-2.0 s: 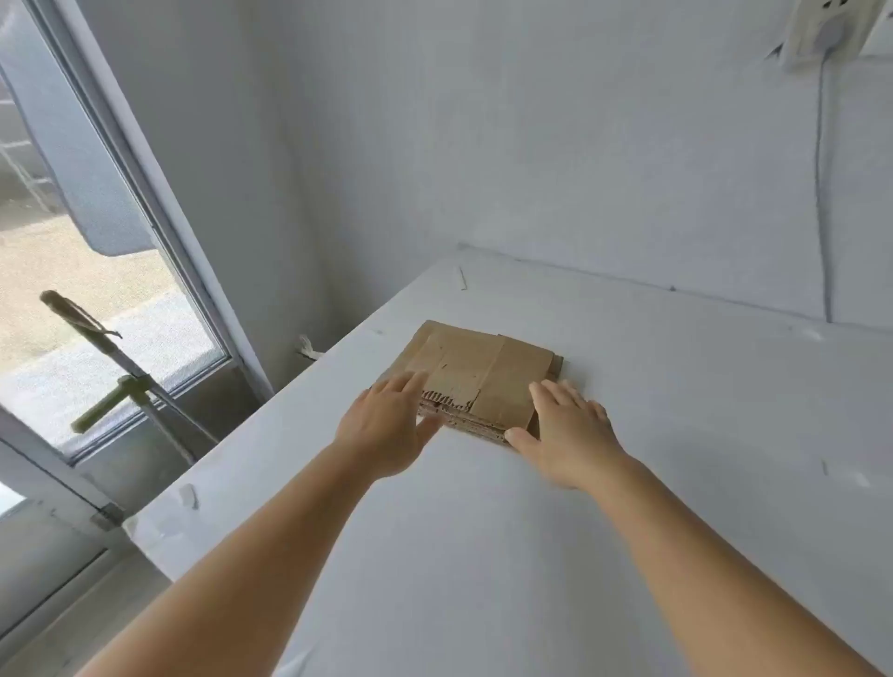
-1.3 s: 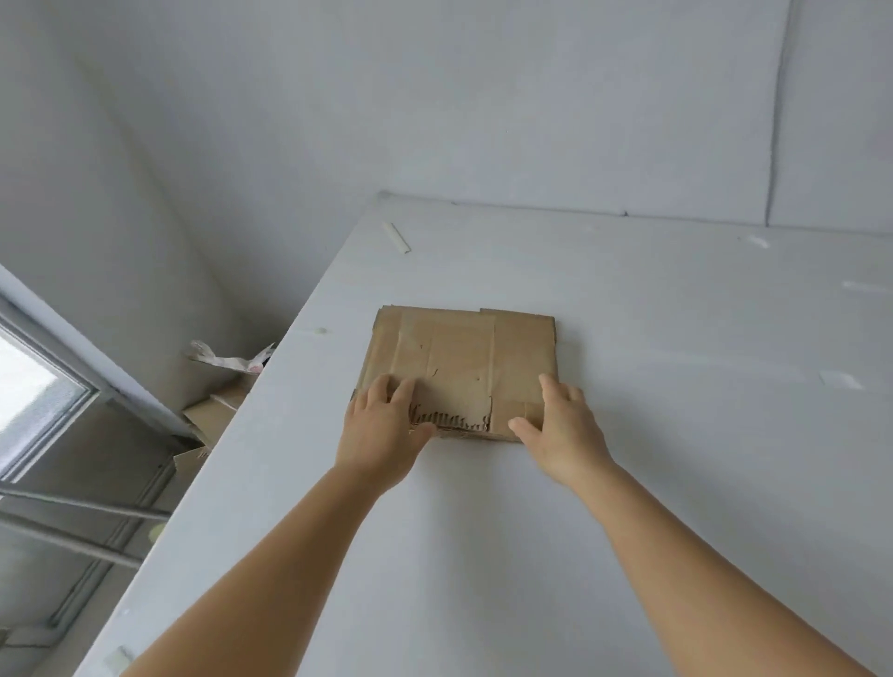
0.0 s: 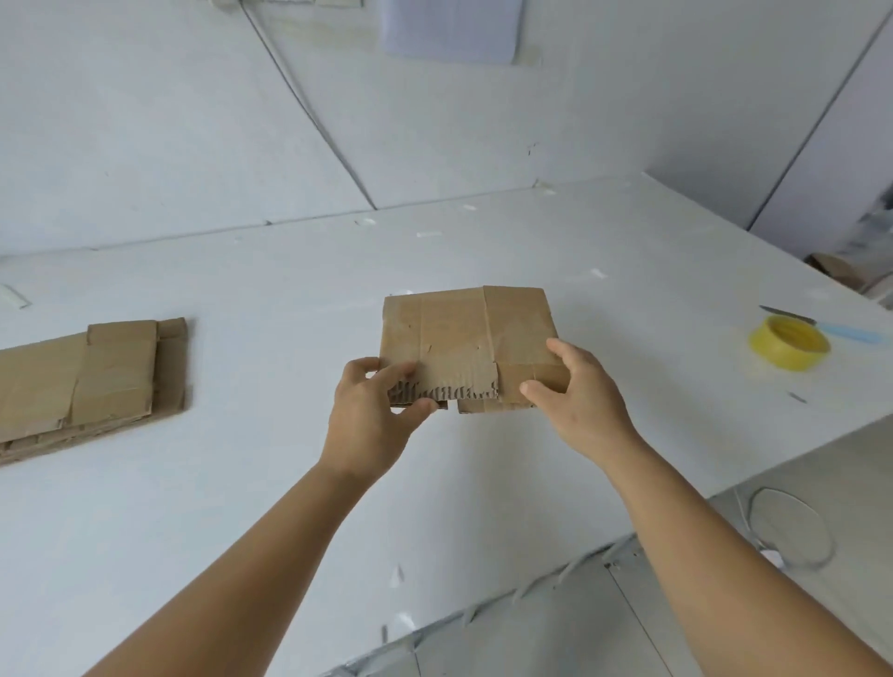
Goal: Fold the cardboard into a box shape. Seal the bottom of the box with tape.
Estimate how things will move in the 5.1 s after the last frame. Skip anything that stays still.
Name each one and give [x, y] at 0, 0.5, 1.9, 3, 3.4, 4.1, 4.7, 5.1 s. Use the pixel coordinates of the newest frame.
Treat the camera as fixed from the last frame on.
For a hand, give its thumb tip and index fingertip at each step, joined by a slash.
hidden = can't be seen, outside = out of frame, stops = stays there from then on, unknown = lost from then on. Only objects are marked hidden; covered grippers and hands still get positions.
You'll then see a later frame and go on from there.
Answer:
small brown cardboard box: [469, 349] [636, 338] [684, 301] [671, 315] [672, 316] [670, 318] [673, 318] [667, 323]
yellow tape roll: [788, 342] [788, 342] [788, 342] [788, 342] [788, 342] [782, 341] [750, 240] [716, 243]
left hand: [431, 404]/[415, 363] [601, 355]/[589, 336] [683, 301]/[680, 275] [682, 289]/[674, 271] [712, 303]/[700, 268] [704, 306]/[692, 279] [706, 302]/[694, 278] [706, 285]/[685, 261]
right hand: [526, 379]/[550, 333] [693, 357]/[707, 335] [739, 285]/[722, 268] [716, 279]/[692, 267] [712, 292]/[694, 268] [781, 347]/[776, 345] [777, 233]/[782, 220] [723, 250]/[738, 234]

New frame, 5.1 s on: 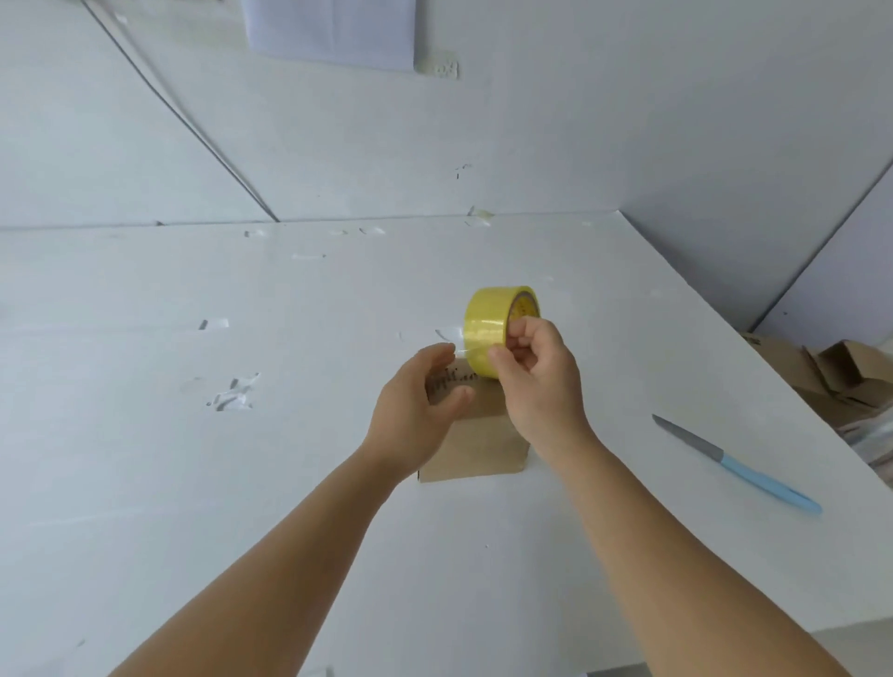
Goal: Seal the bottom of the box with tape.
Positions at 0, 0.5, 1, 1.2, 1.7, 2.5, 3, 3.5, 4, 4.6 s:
yellow tape roll: [502, 331] [495, 330] [490, 335] [485, 339] [477, 342] [449, 344] [460, 342] [470, 347] stops
left hand: [464, 390]/[454, 349] [452, 352]/[459, 371] [453, 357]/[461, 374] [445, 357]/[455, 377] [404, 366]/[405, 373] [404, 380]/[405, 380] [392, 380]/[391, 386] [392, 395]/[396, 397] [399, 404]/[379, 408] [474, 417]/[450, 348]
right hand: [490, 345]/[500, 328] [477, 356]/[491, 342] [506, 345]/[522, 314] [510, 341]/[516, 326] [510, 339]/[517, 329] [461, 369]/[473, 340] [494, 346]/[487, 329] [506, 347]/[498, 315] [498, 353]/[495, 315] [490, 364]/[485, 336]

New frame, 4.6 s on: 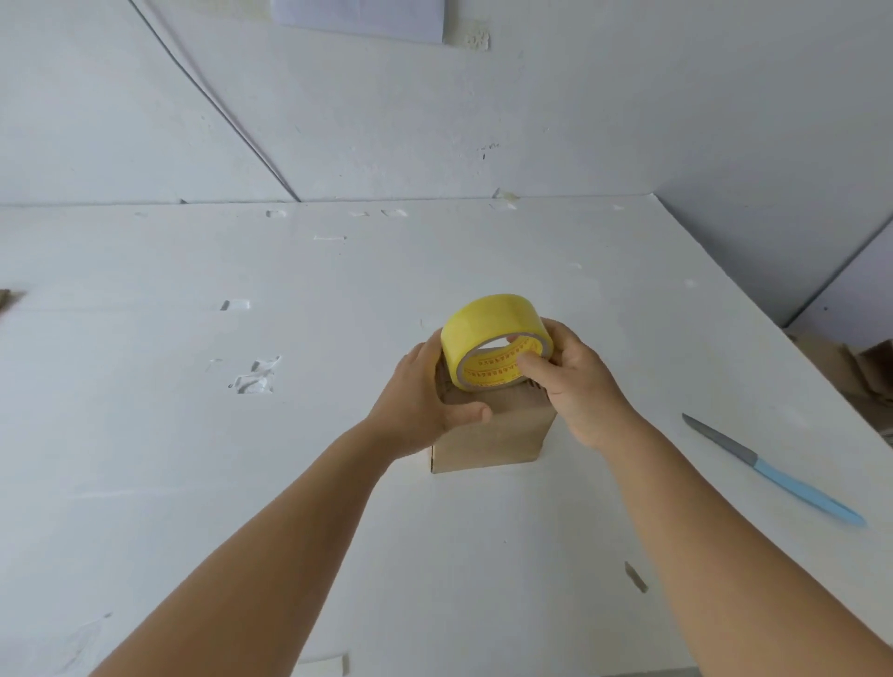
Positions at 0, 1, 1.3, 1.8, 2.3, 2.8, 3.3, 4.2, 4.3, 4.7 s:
small brown cardboard box: [488, 416] [490, 406] [492, 406] [490, 407] [486, 439] [490, 441] [506, 458] stops
yellow tape roll: [495, 342] [601, 355] [603, 363] [592, 368] [604, 396] [619, 434] [631, 424] [640, 417] stops
knife with light blue handle: [772, 470] [772, 470] [772, 470] [772, 470] [772, 470] [772, 470] [772, 470] [769, 479] [757, 493] [757, 474]
left hand: [498, 411]/[474, 338] [487, 406]/[458, 332] [486, 407]/[457, 333] [529, 410]/[512, 336] [583, 439]/[559, 353] [601, 422]/[568, 374] [611, 410]/[613, 414] [605, 410]/[617, 410] [606, 410]/[616, 409] [601, 404]/[618, 407]
right hand: [515, 356]/[511, 326] [594, 321]/[584, 307] [587, 338]/[579, 321] [574, 346]/[569, 329] [599, 345]/[577, 360] [593, 404]/[593, 411] [624, 374]/[626, 387] [752, 485]/[736, 452] [751, 490]/[727, 476] [745, 460]/[733, 435]

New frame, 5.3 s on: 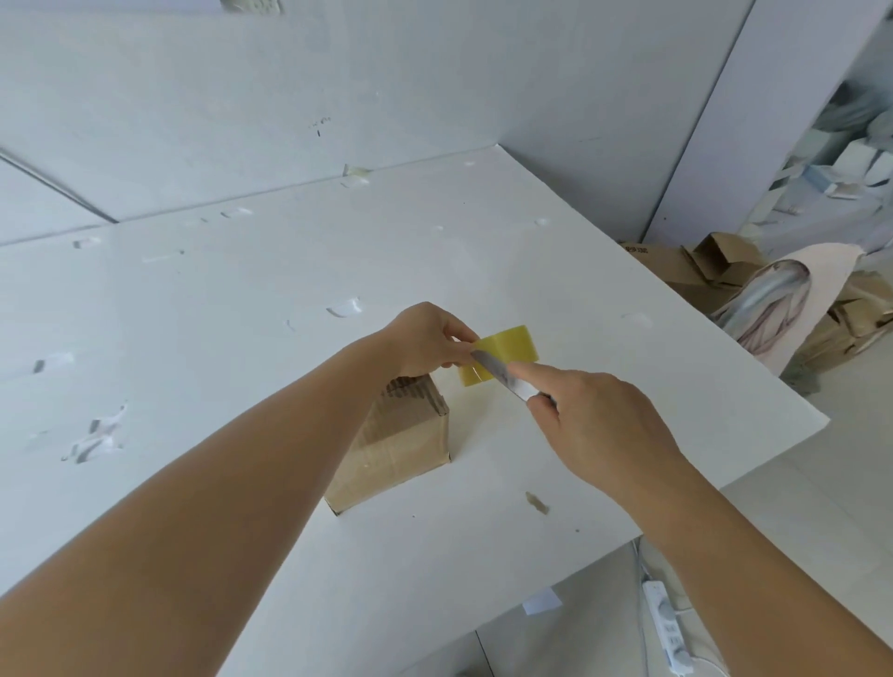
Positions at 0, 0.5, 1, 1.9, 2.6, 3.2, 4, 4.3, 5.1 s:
small brown cardboard box: [391, 438] [391, 438] [391, 438] [398, 440] [396, 441] [384, 432] [365, 433] [349, 441] [344, 438]
yellow tape roll: [498, 355] [491, 357] [503, 326] [503, 319] [480, 270] [398, 296] [340, 294] [281, 306] [357, 296]
knife with light blue handle: [537, 396] [486, 400] [494, 401] [526, 429] stops
left hand: [474, 353]/[484, 350] [469, 355]/[475, 348] [474, 337]/[478, 330] [470, 332]/[476, 327] [473, 318]/[472, 303] [384, 333]/[387, 316] [346, 329]/[349, 320] [286, 347]/[293, 330] [319, 345]/[310, 343]
right hand: [537, 385]/[504, 358] [513, 411]/[493, 403] [511, 419]/[480, 381] [436, 359]/[432, 381] [441, 365]/[442, 388] [434, 374]/[435, 399] [433, 348]/[405, 349] [370, 326]/[349, 340] [373, 263]/[366, 239]

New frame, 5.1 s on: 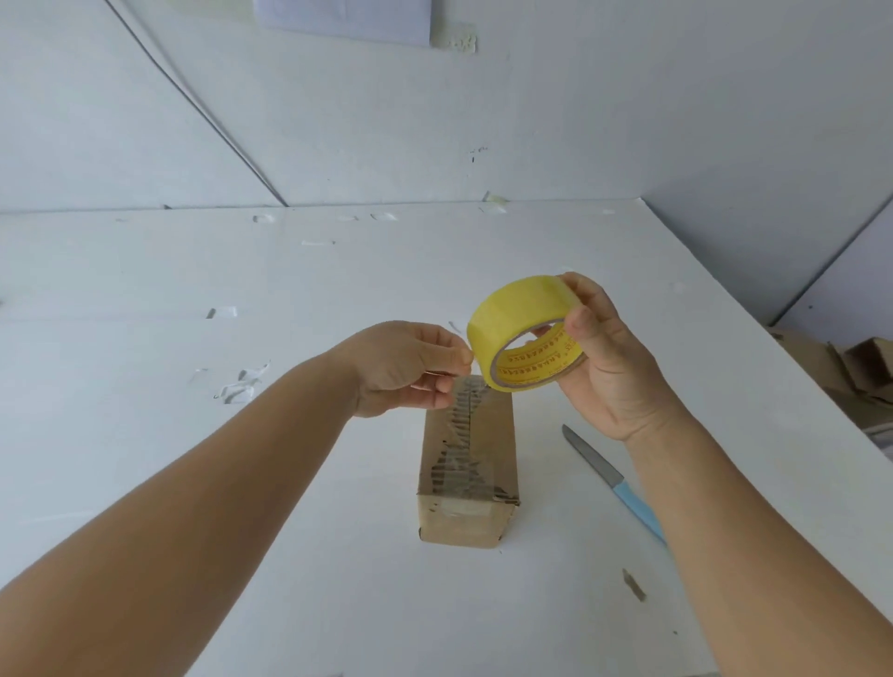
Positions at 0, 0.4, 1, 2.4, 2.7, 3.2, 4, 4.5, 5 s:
small brown cardboard box: [467, 461] [467, 461] [467, 461] [467, 461] [467, 461] [465, 457] [472, 459] [480, 459] [515, 467]
yellow tape roll: [527, 332] [530, 330] [552, 348] [554, 413] [542, 423] [538, 423] [552, 422] [579, 419] [576, 415]
left hand: [471, 365]/[466, 362] [473, 358]/[472, 351] [430, 359]/[434, 364] [416, 374]/[413, 388] [430, 379]/[422, 389] [423, 372]/[444, 405] [512, 394]/[512, 373] [506, 394]/[506, 381] [556, 410]/[567, 406]
right hand: [575, 312]/[548, 281] [578, 315]/[557, 283] [559, 296]/[554, 308] [534, 367]/[537, 384] [519, 381]/[520, 393] [518, 380]/[521, 391] [552, 384]/[555, 402] [549, 384]/[571, 397] [572, 367]/[579, 396]

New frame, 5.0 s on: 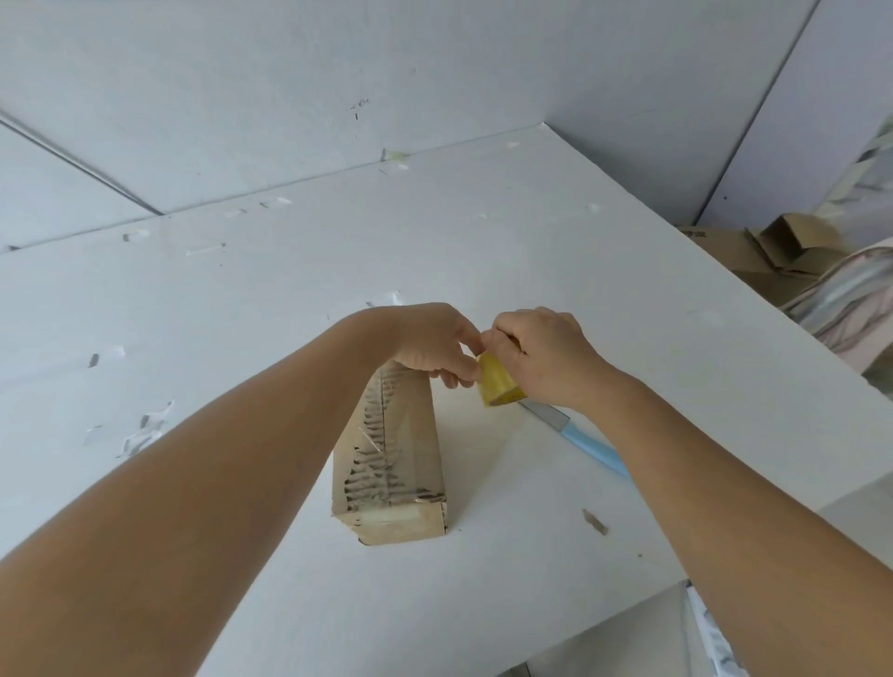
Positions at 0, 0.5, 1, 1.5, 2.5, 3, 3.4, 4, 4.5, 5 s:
small brown cardboard box: [391, 454] [391, 454] [391, 454] [391, 454] [391, 454] [422, 467] [422, 463] [408, 473] [385, 439] [380, 435]
yellow tape roll: [502, 374] [513, 361] [512, 352] [510, 347] [509, 329] [507, 327] [492, 292] [393, 312] [385, 261] [390, 294]
knife with light blue handle: [576, 434] [573, 428] [570, 422] [560, 422] [501, 423] [513, 434] [524, 444] stops
left hand: [480, 374]/[492, 366] [477, 370]/[487, 363] [475, 365]/[486, 356] [477, 363]/[486, 356] [482, 349]/[484, 341] [479, 348]/[478, 338] [470, 326]/[475, 317] [374, 351]/[380, 340] [368, 305]/[368, 291] [359, 343]/[377, 317]
right hand: [486, 325]/[502, 353] [500, 389]/[553, 331] [574, 409]/[550, 398] [554, 408]/[518, 385] [508, 435]/[484, 399] [437, 368]/[431, 385] [439, 378]/[432, 395] [414, 402]/[417, 418] [393, 349]/[403, 325] [420, 261]/[415, 235]

